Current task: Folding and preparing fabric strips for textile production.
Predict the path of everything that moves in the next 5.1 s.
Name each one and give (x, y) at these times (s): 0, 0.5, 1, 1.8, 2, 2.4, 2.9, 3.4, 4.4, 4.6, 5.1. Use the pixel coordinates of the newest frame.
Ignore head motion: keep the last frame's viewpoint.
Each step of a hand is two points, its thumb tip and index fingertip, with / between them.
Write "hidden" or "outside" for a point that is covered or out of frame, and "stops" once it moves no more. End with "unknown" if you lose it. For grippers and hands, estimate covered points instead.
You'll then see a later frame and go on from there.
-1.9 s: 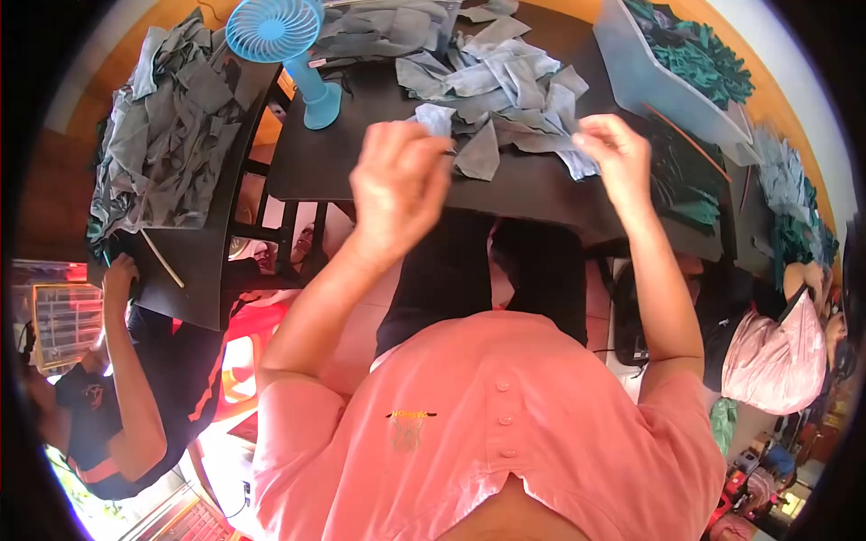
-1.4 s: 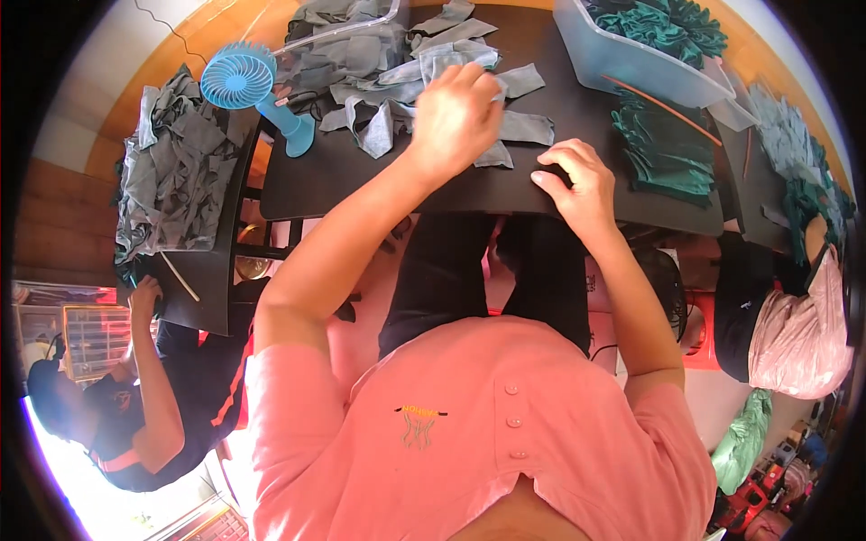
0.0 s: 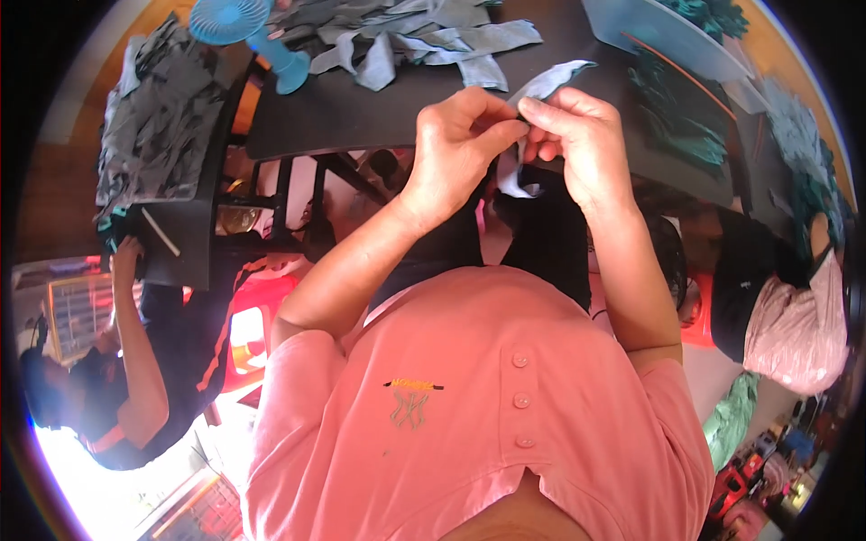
light blue and teal fabric strip: (528, 108) (534, 138) (555, 161) (551, 176) (552, 176) (561, 172) (568, 154) (548, 167) (547, 160) (535, 180) (532, 180)
left hand: (523, 132)/(511, 122) (511, 150)/(514, 153) (535, 160)/(532, 155) (535, 174)/(543, 172) (541, 171)/(546, 171) (541, 171)/(546, 174) (570, 187)/(563, 180) (548, 181)/(550, 187) (539, 195)/(542, 192) (523, 184)/(528, 182) (524, 196)/(523, 191)
right hand: (526, 104)/(532, 124) (529, 155)/(531, 168) (567, 155)/(569, 172) (562, 169)/(570, 183) (564, 169)/(573, 187) (571, 177)/(579, 190) (572, 165)/(572, 175) (563, 179)/(565, 173) (554, 192)/(544, 196) (546, 193)/(536, 197) (543, 199)/(548, 179)

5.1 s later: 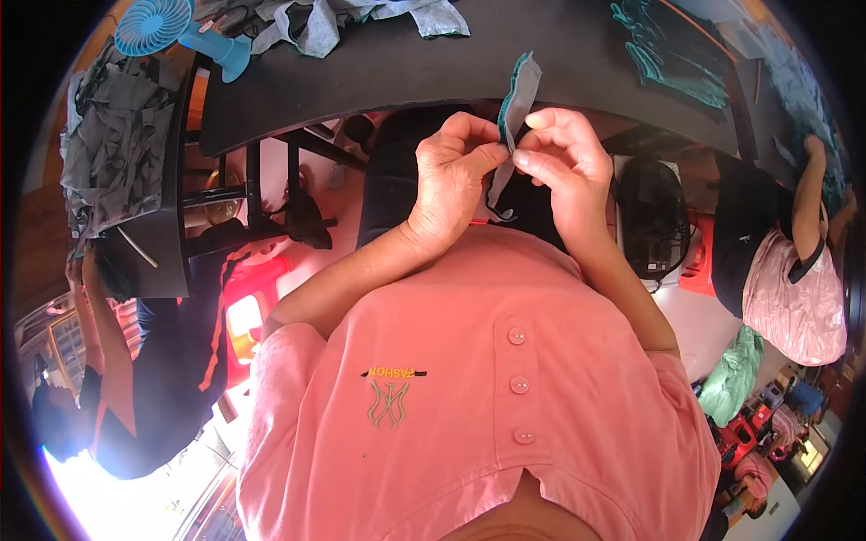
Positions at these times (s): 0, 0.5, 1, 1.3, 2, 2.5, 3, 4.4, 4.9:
light blue and teal fabric strip: (510, 131) (511, 119) (520, 113) (509, 127) (521, 123) (527, 144) (541, 148) (512, 132) (532, 154)
left hand: (503, 150)/(502, 144) (494, 149)/(496, 143) (499, 156)/(500, 140) (491, 160)/(492, 147) (505, 148)/(508, 139) (508, 157)/(516, 148) (515, 168)/(525, 153) (489, 143)/(512, 127) (506, 166)/(533, 150)
right hand: (524, 152)/(529, 129) (521, 145)/(525, 124) (528, 147)/(546, 134) (514, 158)/(534, 147) (522, 160)/(530, 137) (530, 180)/(546, 163) (538, 183)/(562, 168) (522, 148)/(532, 145) (525, 195)/(529, 197)

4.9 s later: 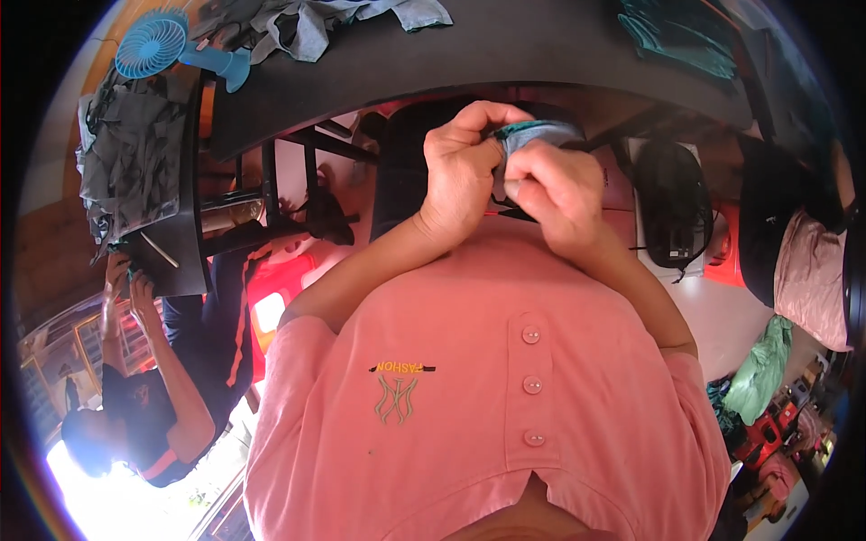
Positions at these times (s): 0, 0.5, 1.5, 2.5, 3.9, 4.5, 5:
light blue and teal fabric strip: (521, 135) (521, 143) (510, 145) (513, 153) (523, 171) stops
left hand: (497, 150)/(523, 131) (501, 153)/(524, 140) (496, 150)/(512, 139) (500, 159)/(515, 149) (512, 169)/(533, 159) (537, 177)/(552, 166) (528, 172)/(544, 163)
right hand: (517, 178)/(520, 179) (530, 158)/(535, 149) (534, 168)/(543, 153) (527, 166)/(532, 158) (546, 159)/(539, 153) (551, 172)/(550, 168) (553, 166)/(543, 171)

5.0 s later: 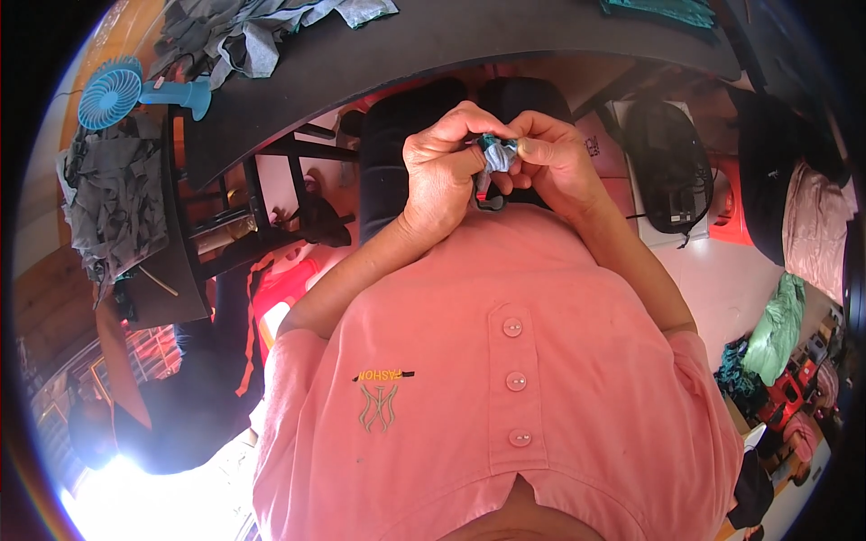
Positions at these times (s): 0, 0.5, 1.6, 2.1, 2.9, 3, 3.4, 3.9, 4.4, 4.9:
light blue and teal fabric strip: (497, 154) (501, 150) (466, 120) (488, 130) (488, 169) (489, 169) (496, 179) (505, 168) (493, 173) (499, 184)
left hand: (498, 150)/(511, 138) (504, 139)/(517, 128) (464, 129)/(467, 108) (477, 141)/(482, 131) (479, 176)/(493, 177) (480, 177)/(495, 178) (486, 189)/(510, 194) (489, 174)/(501, 195) (483, 197)/(475, 214) (501, 192)/(475, 219)
right hand: (523, 140)/(515, 146) (525, 130)/(512, 141) (480, 147)/(468, 100) (499, 126)/(493, 104) (514, 161)/(498, 151) (514, 164)/(498, 155) (511, 164)/(504, 162) (471, 127)/(482, 127) (412, 140)/(418, 138) (416, 126)/(424, 123)

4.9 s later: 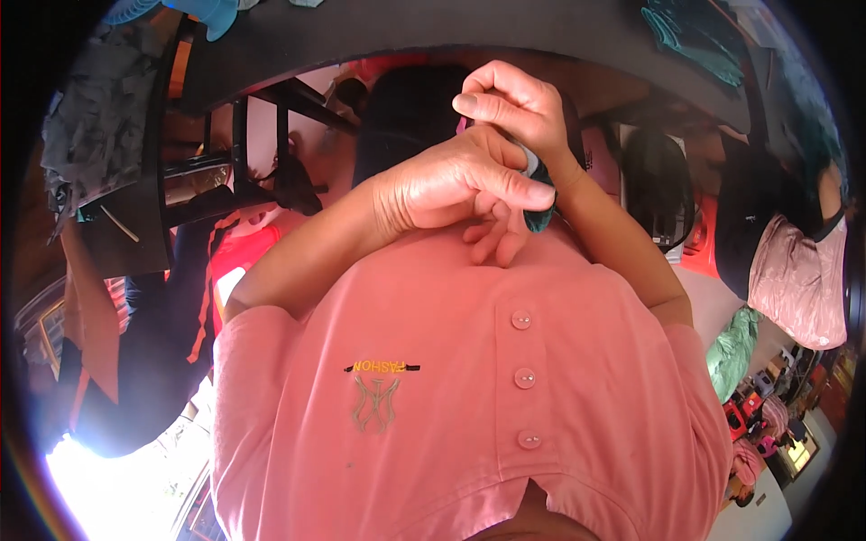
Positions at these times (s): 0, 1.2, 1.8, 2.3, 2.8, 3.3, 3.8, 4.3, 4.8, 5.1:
light blue and teal fabric strip: (536, 176) (483, 114) (489, 123) (492, 129) (461, 108) (465, 109) (480, 122) (476, 138) (489, 115) (496, 114)
left hand: (547, 184)/(507, 205) (454, 92)/(527, 136) (460, 98)/(502, 134) (475, 102)/(504, 142) (463, 102)/(481, 119) (476, 113)/(491, 131) (479, 120)/(497, 155) (443, 99)/(504, 155) (477, 107)/(522, 159) (537, 168)/(540, 135)
right hand: (459, 100)/(466, 99) (530, 114)/(536, 106) (534, 129)/(544, 125) (539, 138)/(544, 136) (708, 294)/(705, 251) unknown

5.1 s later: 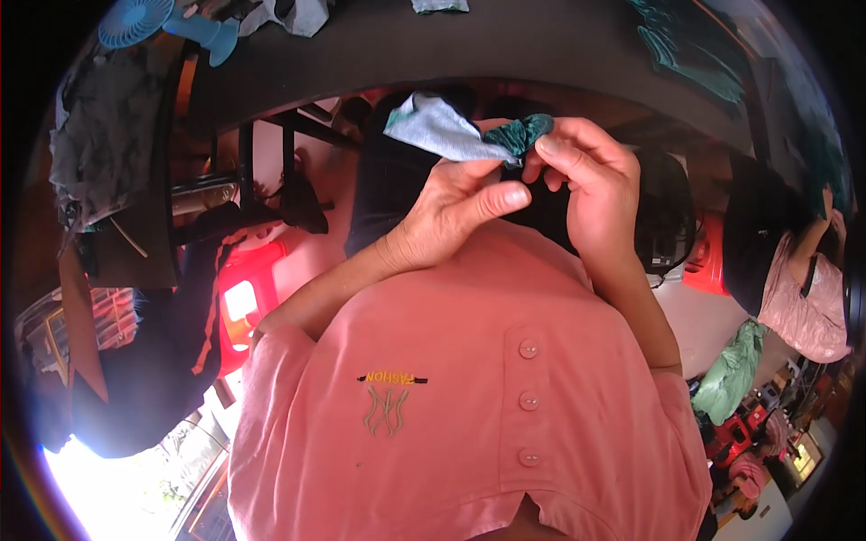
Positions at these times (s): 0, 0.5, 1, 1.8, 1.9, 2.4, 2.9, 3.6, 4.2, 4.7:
light blue and teal fabric strip: (487, 141) (500, 122) (514, 194) (504, 209) (561, 206) (517, 159) (502, 164) (503, 193) (525, 175) (529, 178)
left hand: (526, 196)/(532, 159) (525, 166)/(523, 168) (497, 162)/(509, 230) (519, 190)/(514, 216) (554, 212)/(541, 245) (525, 165)/(526, 202) (503, 166)/(495, 213) (476, 176)/(498, 204) (515, 178)/(509, 166) (494, 160)/(504, 168)
right hand: (547, 142)/(535, 136) (529, 178)/(521, 179) (509, 181)/(484, 164) (521, 183)/(519, 179) (555, 174)/(552, 172) (548, 190)/(558, 185) (510, 210)/(527, 211) (547, 217)/(558, 217) (549, 204)/(555, 205) (572, 205)/(568, 209)

